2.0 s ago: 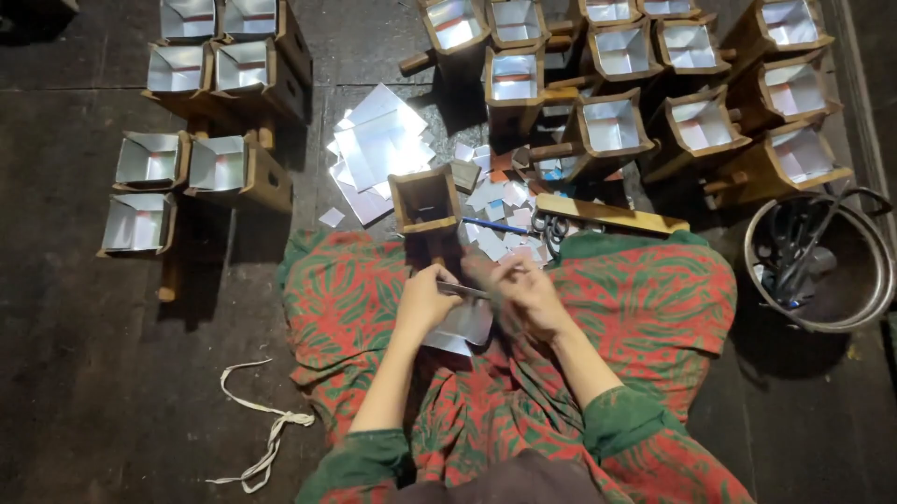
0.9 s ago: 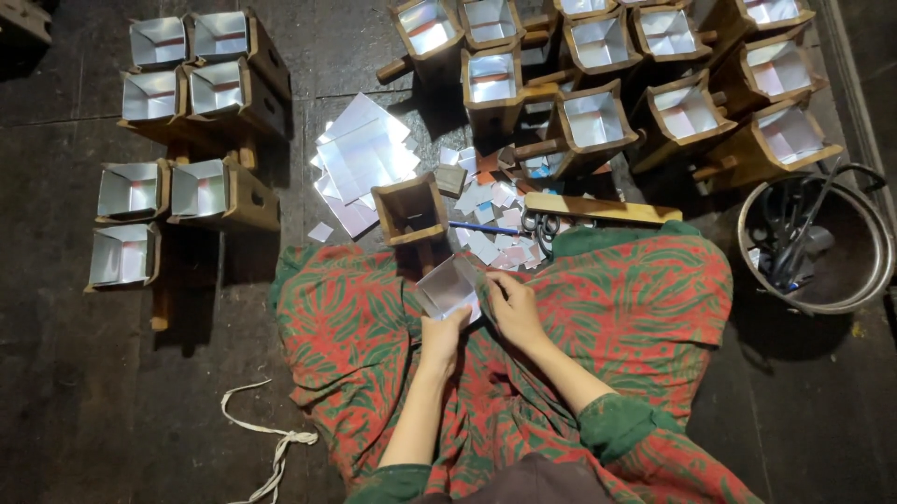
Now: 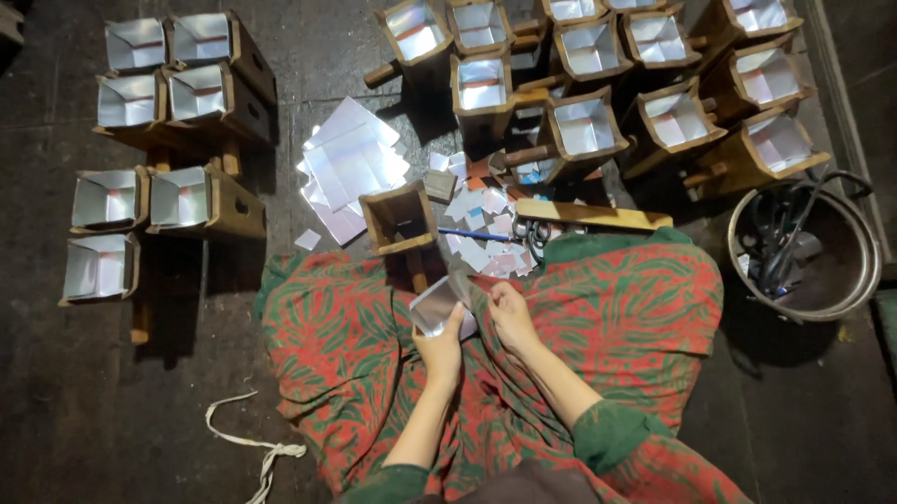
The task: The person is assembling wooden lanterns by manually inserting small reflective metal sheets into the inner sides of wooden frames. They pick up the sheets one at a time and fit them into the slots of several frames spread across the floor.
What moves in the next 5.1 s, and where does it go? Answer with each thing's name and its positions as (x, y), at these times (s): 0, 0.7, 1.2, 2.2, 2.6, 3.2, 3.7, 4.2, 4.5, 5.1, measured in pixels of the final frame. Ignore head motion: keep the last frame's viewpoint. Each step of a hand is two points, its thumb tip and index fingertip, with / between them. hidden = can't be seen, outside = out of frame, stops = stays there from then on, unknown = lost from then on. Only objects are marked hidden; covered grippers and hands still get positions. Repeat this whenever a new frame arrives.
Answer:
folded reflective metal sheet: (440, 309) (441, 311) (435, 303) (447, 299) (449, 301) (453, 314) (455, 313) (464, 320) stops
left hand: (470, 305)/(438, 301) (467, 310)/(434, 314) (460, 300)/(436, 295) (469, 298)/(438, 296) (467, 306)/(447, 301) (437, 310)/(431, 298) (447, 296)/(435, 297) (456, 300)/(447, 300) (461, 298)/(446, 301) (465, 305)/(451, 302)
right hand: (488, 291)/(496, 292) (495, 298)/(505, 304) (518, 286)/(520, 282) (497, 285)/(504, 285) (511, 263)/(512, 258) (485, 269)/(475, 279) (477, 265)/(472, 260) (492, 275)/(499, 270) stops

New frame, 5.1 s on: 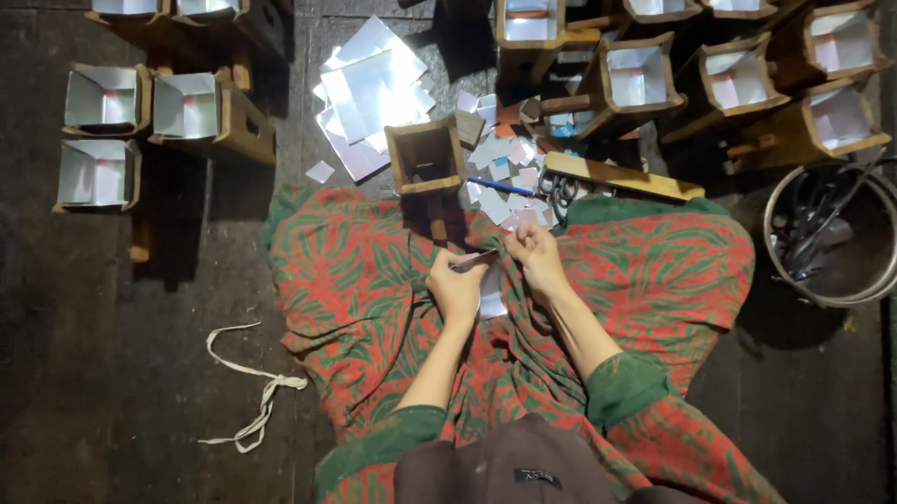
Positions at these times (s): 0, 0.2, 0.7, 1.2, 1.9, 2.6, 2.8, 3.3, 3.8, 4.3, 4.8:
folded reflective metal sheet: (486, 284) (487, 283) (474, 301) (479, 249) (457, 250) (468, 244) (471, 243) (487, 244) (478, 254) stops
left hand: (484, 263)/(470, 259) (488, 260)/(470, 258) (487, 286)/(463, 251) (471, 266)/(449, 240) (469, 274)/(462, 262) (484, 270)/(484, 259) (488, 275)/(489, 263) (479, 272)/(462, 298) (489, 273)/(489, 272) (491, 278)/(482, 274) (485, 275)/(491, 280)
right hand: (511, 237)/(524, 237) (509, 234)/(524, 233) (502, 250)/(509, 216) (505, 241)/(508, 235) (527, 242)/(525, 239) (504, 250)/(504, 245) (506, 249)/(507, 243) (521, 245)/(524, 237) (520, 239)/(513, 236) stops

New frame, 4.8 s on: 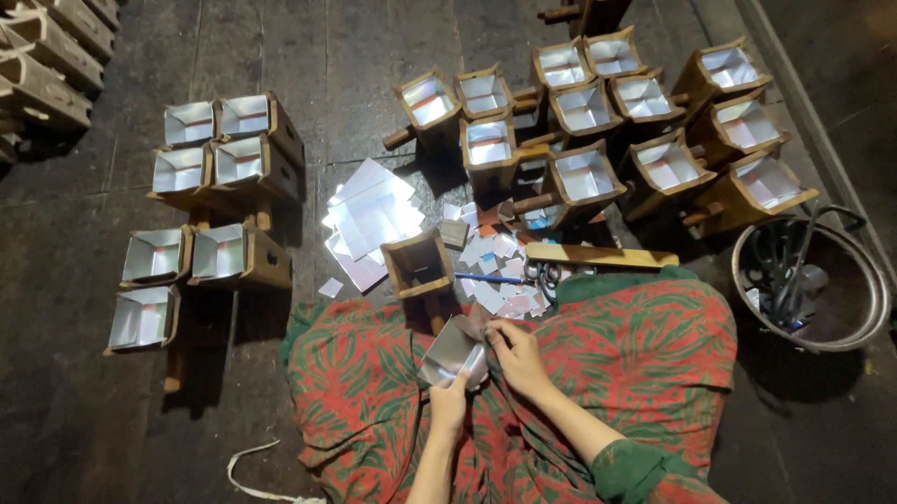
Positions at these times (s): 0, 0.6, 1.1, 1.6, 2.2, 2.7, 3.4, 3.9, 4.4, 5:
left hand: (467, 369)/(474, 373) (469, 360)/(463, 363) (470, 358)/(465, 357) (467, 357)/(460, 355) (465, 361)/(462, 356) (464, 355)/(450, 359) (456, 347)/(449, 335) (448, 353)/(450, 332) (462, 345)/(442, 341) (464, 348)/(441, 342)
right hand: (488, 330)/(484, 334) (493, 325)/(509, 336) (494, 330)/(510, 337) (492, 334)/(511, 340) (499, 330)/(503, 328) (504, 300)/(495, 311) (490, 319)/(500, 286) (486, 306)/(479, 310) (488, 311)/(495, 311) (489, 316)/(504, 311)

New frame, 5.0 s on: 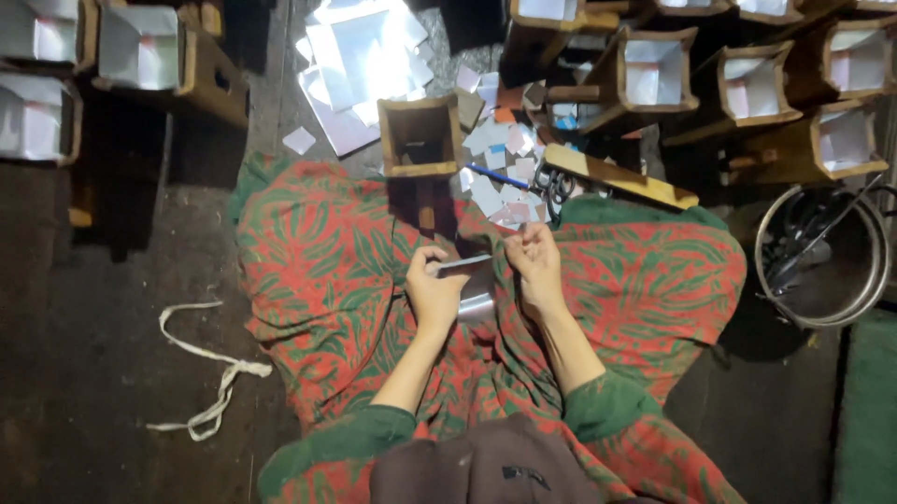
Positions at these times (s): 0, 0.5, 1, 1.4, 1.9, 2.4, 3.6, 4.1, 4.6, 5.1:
folded reflective metal sheet: (469, 286) (474, 289) (484, 291) (468, 295) (456, 246) (452, 253) (455, 259) (459, 258) (473, 275) (470, 285)
left hand: (471, 268)/(448, 257) (471, 270)/(445, 264) (483, 276)/(450, 260) (473, 265)/(445, 231) (468, 269)/(432, 247) (477, 264)/(452, 255) (479, 268)/(448, 277) (482, 266)/(442, 276) (489, 292)/(462, 281) (462, 281)/(451, 263)
right hand: (508, 241)/(525, 238) (508, 241)/(532, 239) (561, 228)/(574, 231) (499, 265)/(498, 258) (514, 247)/(509, 243) (504, 245)/(495, 246) (503, 255)/(507, 246) (506, 239)/(519, 239) (504, 241)/(505, 233) (514, 235)/(504, 258)

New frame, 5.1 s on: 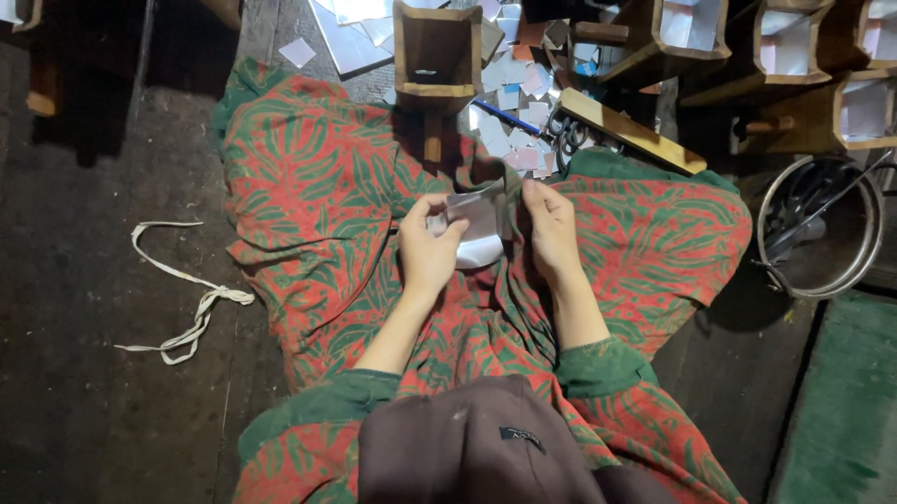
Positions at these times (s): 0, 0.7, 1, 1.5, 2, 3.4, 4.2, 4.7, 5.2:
folded reflective metal sheet: (474, 228) (477, 255) (499, 307) (497, 323) (496, 333) (484, 309) (499, 313) stops
left hand: (465, 223)/(456, 203) (482, 242)/(461, 255) (480, 286)/(478, 306) (466, 306)/(472, 324) (474, 317)/(475, 323) (499, 305)/(466, 301) (490, 285)/(482, 268) (481, 285)/(469, 275) (488, 274)/(470, 270)
right hand: (527, 175)/(515, 199) (556, 230)/(520, 253) (578, 286)/(542, 297) (568, 304)/(554, 334) (560, 321)/(539, 341) (545, 317)/(542, 325) (505, 284)/(516, 265) (512, 274)/(519, 265) (515, 270)/(524, 267)

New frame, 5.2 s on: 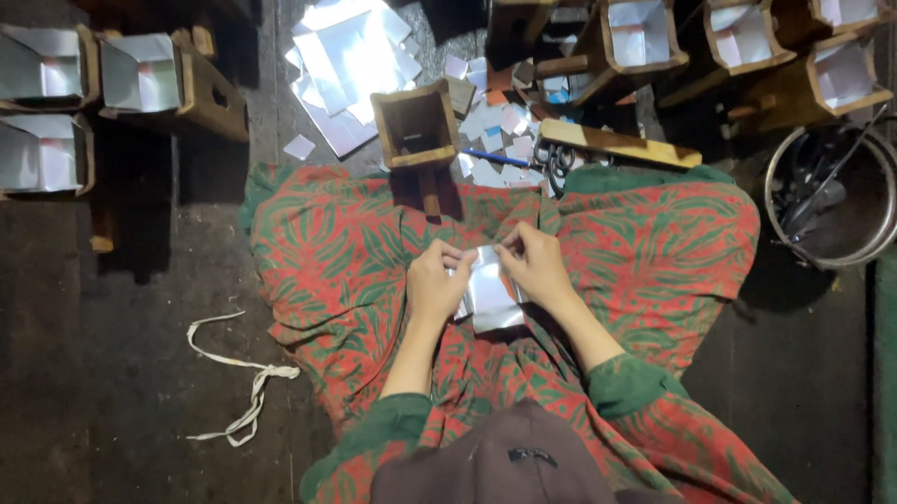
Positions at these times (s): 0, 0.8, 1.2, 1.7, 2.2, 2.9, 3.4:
folded reflective metal sheet: (491, 288) (489, 292) (488, 296) (494, 299) (495, 291) (491, 290) (486, 265)
left hand: (474, 257)/(457, 258) (474, 253)/(455, 261) (475, 252)/(453, 262) (473, 275)/(463, 263) (471, 265)/(463, 262) (469, 261)/(458, 263) (454, 251)/(447, 249)
right hand: (499, 250)/(506, 245) (488, 263)/(504, 246) (470, 274)/(497, 247) (470, 265)/(508, 251) (490, 250)/(508, 245) (498, 263)/(500, 248) (503, 238)/(500, 219)

